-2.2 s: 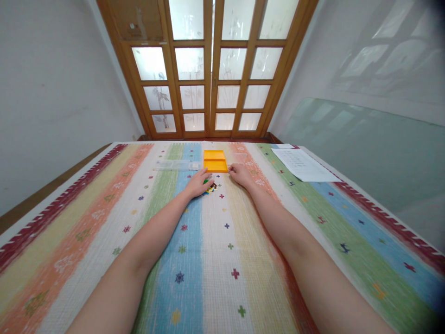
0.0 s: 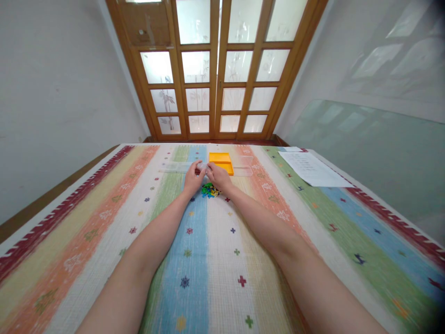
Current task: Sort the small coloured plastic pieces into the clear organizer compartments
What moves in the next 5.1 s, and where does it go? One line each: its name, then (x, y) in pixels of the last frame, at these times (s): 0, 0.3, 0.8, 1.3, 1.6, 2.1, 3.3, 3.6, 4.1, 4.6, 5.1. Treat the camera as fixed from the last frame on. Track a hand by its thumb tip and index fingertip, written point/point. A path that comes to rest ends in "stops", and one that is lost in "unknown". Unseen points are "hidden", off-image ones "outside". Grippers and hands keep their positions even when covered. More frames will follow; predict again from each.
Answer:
clear hinged plastic box: (182, 167) (182, 167) (182, 167) (182, 167) (182, 167) (182, 167) (182, 167) (182, 167) (183, 167) (186, 168) (196, 171)
left hand: (205, 170)/(202, 161) (207, 174)/(208, 163) (202, 174)/(201, 164) (199, 174)/(198, 165) (198, 174)/(198, 168) (204, 178)/(206, 174) (205, 179)/(208, 177) (200, 174)/(203, 171) (183, 174)/(184, 161) (184, 172)/(182, 163) (196, 172)/(193, 160)
right hand: (209, 169)/(208, 167) (219, 162)/(216, 163) (220, 164)/(217, 163) (219, 168)/(216, 169) (217, 171)/(215, 172) (216, 171)/(215, 174) (218, 174)/(214, 173) (218, 174)/(214, 173) (216, 173)/(214, 173) (216, 173)/(214, 173) (203, 178)/(202, 172)

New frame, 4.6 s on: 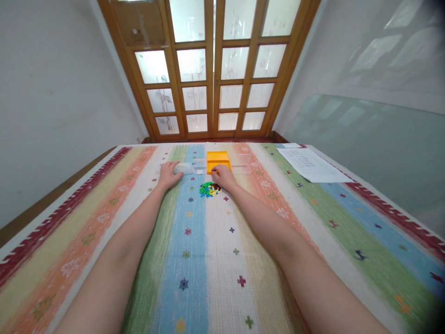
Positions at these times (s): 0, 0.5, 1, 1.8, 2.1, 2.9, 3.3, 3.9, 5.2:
clear hinged plastic box: (183, 168) (192, 171) (195, 173) (204, 169) (195, 165) (181, 167) (182, 166) (182, 166) (182, 163)
left hand: (181, 173)/(180, 163) (194, 172)/(191, 159) (198, 174)/(195, 161) (195, 179)/(199, 175) (191, 173)/(192, 171) (179, 173)/(181, 170) (185, 176)/(187, 173) (183, 174)/(185, 170) (161, 173)/(158, 168)
right hand: (214, 172)/(212, 172) (201, 177)/(199, 172) (202, 175)/(200, 174) (221, 161)/(216, 161) (218, 162)/(214, 161) (212, 167)/(209, 167) (211, 168)/(209, 169) stops

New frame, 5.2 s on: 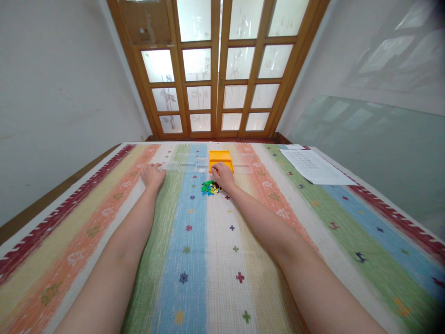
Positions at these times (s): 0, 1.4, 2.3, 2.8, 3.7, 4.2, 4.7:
clear hinged plastic box: (165, 167) (198, 169) (208, 167) (197, 168) (166, 162) (167, 161) (169, 161)
left hand: (164, 170)/(161, 165) (202, 174)/(197, 164) (204, 178)/(206, 168) (194, 172)/(197, 167) (162, 166)/(161, 163) (173, 172)/(178, 169) (177, 171)/(179, 167)
right hand: (213, 169)/(211, 170) (206, 174)/(203, 166) (221, 161)/(217, 161) (218, 162)/(214, 163) (230, 159)/(228, 163) stops

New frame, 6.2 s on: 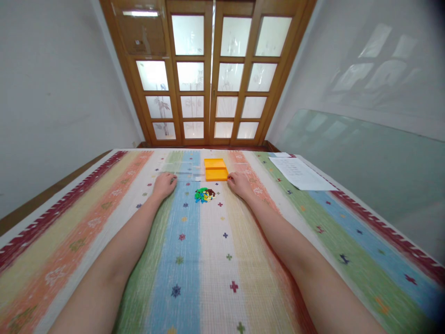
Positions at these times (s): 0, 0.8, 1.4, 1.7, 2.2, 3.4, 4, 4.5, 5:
left hand: (175, 181)/(177, 179) (176, 181)/(178, 178) (177, 181)/(178, 177) (176, 181)/(178, 176) (177, 182)/(178, 177) (177, 181)/(178, 177) (179, 179)/(180, 175) (212, 204)/(217, 193) (207, 199)/(211, 190)
right hand: (229, 180)/(228, 179) (230, 180)/(228, 179) (233, 179)/(229, 175) (232, 180)/(228, 176) (231, 180)/(228, 179) (229, 181)/(226, 181) (229, 182)/(226, 177) (227, 180)/(223, 176) (217, 187)/(215, 189)

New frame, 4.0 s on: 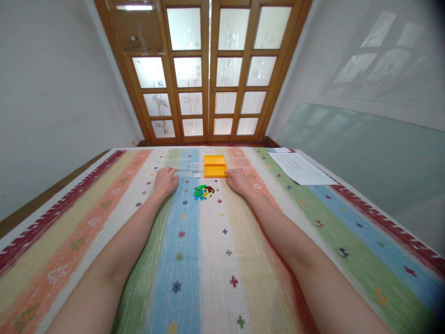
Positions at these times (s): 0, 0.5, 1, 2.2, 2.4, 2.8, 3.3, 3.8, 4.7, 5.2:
left hand: (179, 177)/(179, 172) (212, 201)/(216, 189) (207, 195)/(211, 187) (198, 189)/(202, 183) (199, 191)/(203, 184) (200, 192)/(204, 183) (198, 188)/(203, 183) (197, 188)/(205, 185) (192, 185)/(199, 182) (192, 184)/(199, 183)
right hand: (228, 179)/(225, 174) (227, 176)/(223, 172) (217, 184)/(215, 186) (213, 190)/(207, 190) (214, 190)/(211, 193) (213, 189)/(209, 191) (211, 189)/(204, 189) (212, 191)/(207, 192) (201, 202)/(194, 198) (200, 206)/(195, 202)

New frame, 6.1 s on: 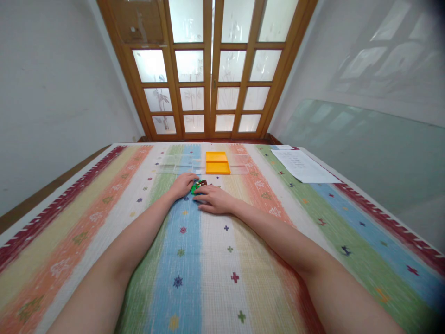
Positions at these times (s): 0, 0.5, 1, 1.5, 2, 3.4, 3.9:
pile of small coloured plastic pieces: (198, 186) (198, 187) (200, 187) (212, 193) stops
left hand: (194, 182)/(200, 180) (194, 182)/(200, 181) (199, 184)/(204, 180) (207, 194)/(212, 184) (206, 194)/(209, 191) (205, 194)/(209, 188) (204, 194)/(209, 184)
right hand: (199, 208)/(193, 202) (202, 205)/(202, 203) (206, 198)/(206, 199) (216, 180)/(213, 180) (219, 184)/(219, 186) (220, 186)/(215, 189) (214, 188)/(208, 187)

